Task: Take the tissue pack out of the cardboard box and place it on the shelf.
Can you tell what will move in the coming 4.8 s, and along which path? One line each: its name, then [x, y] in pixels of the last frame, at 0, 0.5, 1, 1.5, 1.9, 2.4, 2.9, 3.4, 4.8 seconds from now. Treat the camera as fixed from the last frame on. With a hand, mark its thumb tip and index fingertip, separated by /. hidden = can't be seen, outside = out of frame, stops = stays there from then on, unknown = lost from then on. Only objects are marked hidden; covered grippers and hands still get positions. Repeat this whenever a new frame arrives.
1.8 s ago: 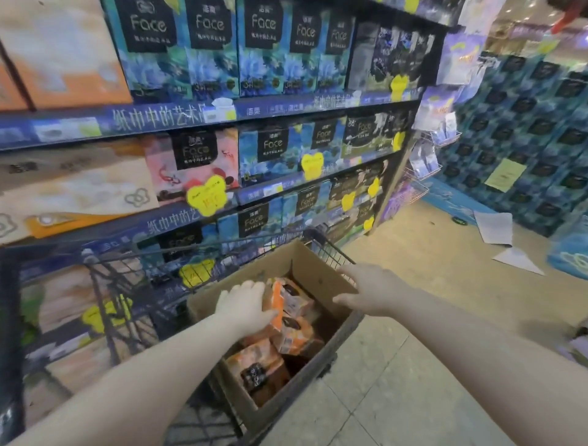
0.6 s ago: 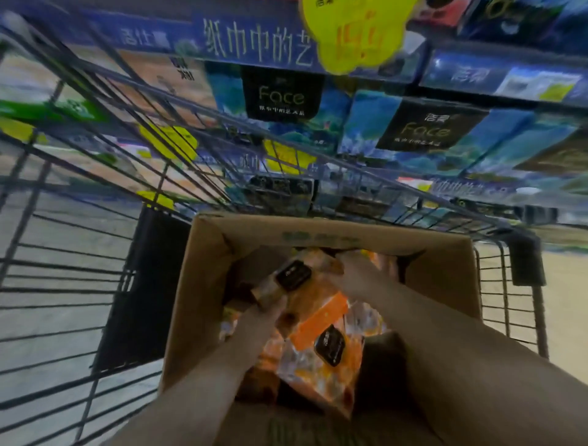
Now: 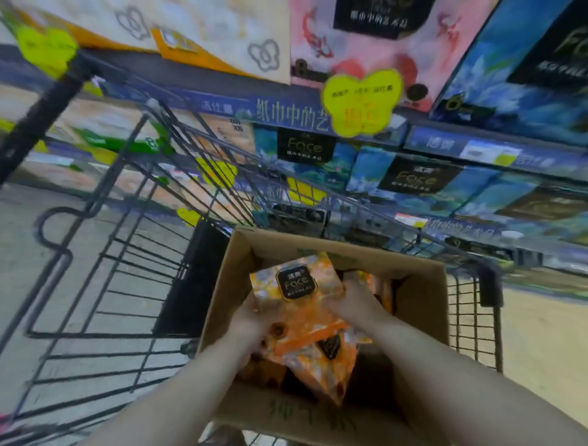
orange Face tissue pack: [299, 302] [260, 230] outside hidden hidden hidden hidden hidden hidden
left hand: [285, 305]/[273, 292] [240, 253]/[216, 229] outside unknown
right hand: [318, 298]/[328, 289] [291, 229]/[319, 200] outside unknown

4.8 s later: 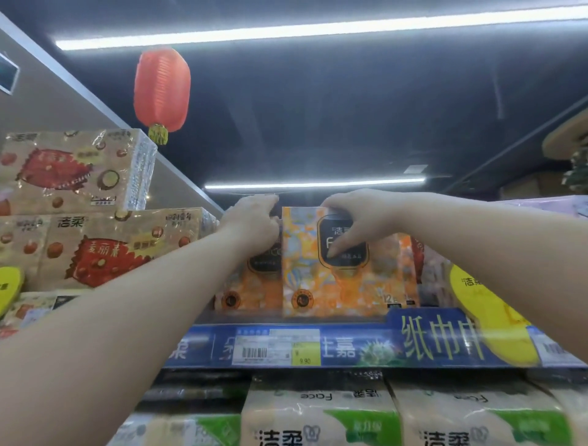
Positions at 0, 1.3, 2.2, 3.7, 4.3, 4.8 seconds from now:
orange Face tissue pack: [347, 262] [382, 258] [375, 261] [351, 252] stops
left hand: [278, 214]/[277, 205] [288, 256]/[278, 223] [284, 250]/[280, 211] unknown
right hand: [324, 255]/[318, 210] [364, 256]/[358, 227] [358, 263]/[352, 223] unknown

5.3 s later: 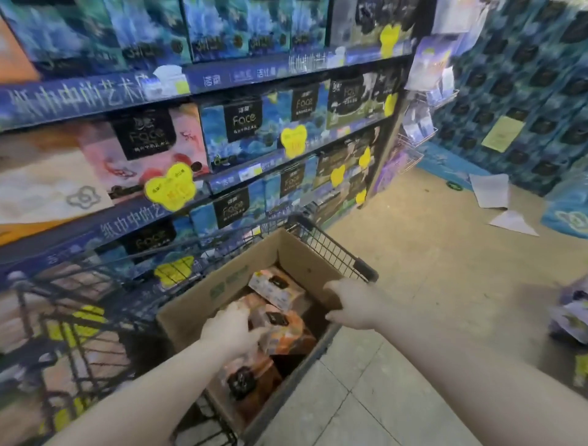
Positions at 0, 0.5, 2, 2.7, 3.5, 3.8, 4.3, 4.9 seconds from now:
orange Face tissue pack: [284, 331] [284, 331] [229, 297] outside hidden hidden hidden hidden
left hand: [272, 325]/[251, 315] [260, 321]/[244, 318] [217, 301]/[206, 305] outside unknown
right hand: [324, 314]/[324, 288] [303, 305]/[301, 301] [236, 288]/[236, 281] outside unknown

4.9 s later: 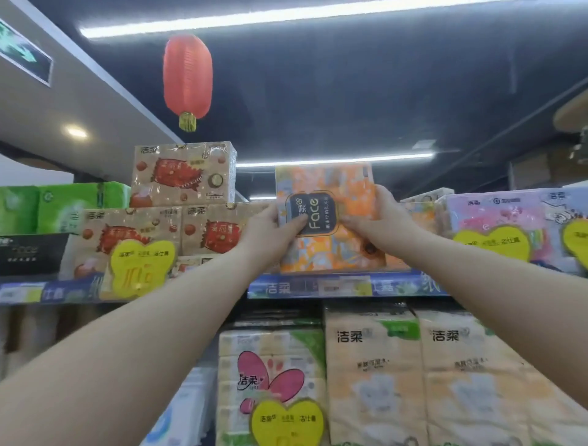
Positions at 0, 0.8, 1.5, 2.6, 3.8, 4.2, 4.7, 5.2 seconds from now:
orange Face tissue pack: [329, 218] [334, 225] [342, 233] [328, 235] [307, 231] stops
left hand: [304, 213]/[302, 209] [330, 229]/[316, 216] [319, 196]/[307, 180] [300, 230]/[277, 188] [516, 417]/[476, 374] unknown
right hand: [331, 213]/[355, 191] [352, 215]/[374, 194] [351, 234]/[344, 189] [331, 233]/[328, 190] outside unknown

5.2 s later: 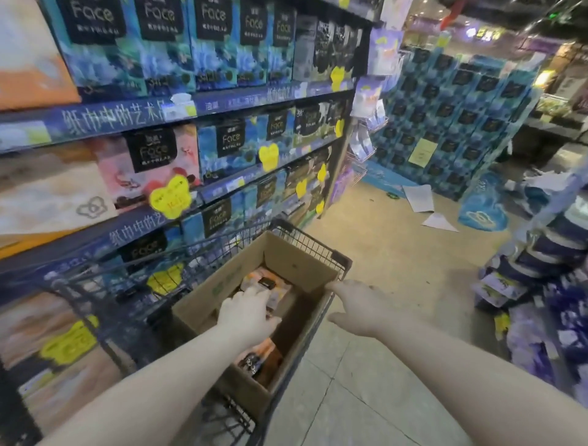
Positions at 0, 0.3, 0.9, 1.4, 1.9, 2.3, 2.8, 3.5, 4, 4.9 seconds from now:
orange Face tissue pack: [267, 287] [267, 287] [267, 287] [267, 287] [264, 289] [269, 295] [258, 281] [218, 252] outside hidden
left hand: [282, 314]/[267, 297] [279, 305]/[259, 296] [278, 297]/[263, 298] [271, 297]/[256, 298] [273, 290]/[264, 301] [270, 299]/[258, 306] [263, 282]/[255, 290] [242, 264]/[230, 267] outside unknown
right hand: [324, 313]/[322, 284] [316, 297]/[311, 281] [305, 280]/[297, 271] [284, 285]/[278, 278] [274, 291]/[265, 283] [270, 286]/[266, 276] [264, 271]/[264, 273] [226, 237]/[208, 239] [163, 407]/[139, 399] unknown

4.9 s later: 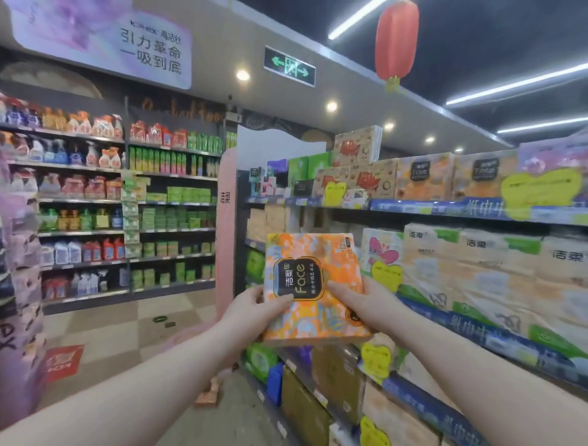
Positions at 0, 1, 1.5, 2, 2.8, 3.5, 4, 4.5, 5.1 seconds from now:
orange Face tissue pack: [314, 287] [426, 183] [462, 156] [481, 160] [480, 163] [480, 168] [473, 160] [477, 161] [484, 153]
left hand: [296, 294]/[289, 292] [406, 187]/[403, 177] [444, 168]/[443, 157] [462, 170]/[456, 156] [460, 169]/[456, 155] [429, 156]/[434, 139] [441, 170]/[438, 149] stops
right hand: [323, 278]/[334, 286] [427, 179]/[443, 190] [461, 156]/[473, 158] [478, 164]/[525, 127] [475, 160]/[504, 138] [464, 173]/[444, 155] [455, 155]/[462, 134] [458, 154]/[469, 133] [468, 143]/[486, 131]

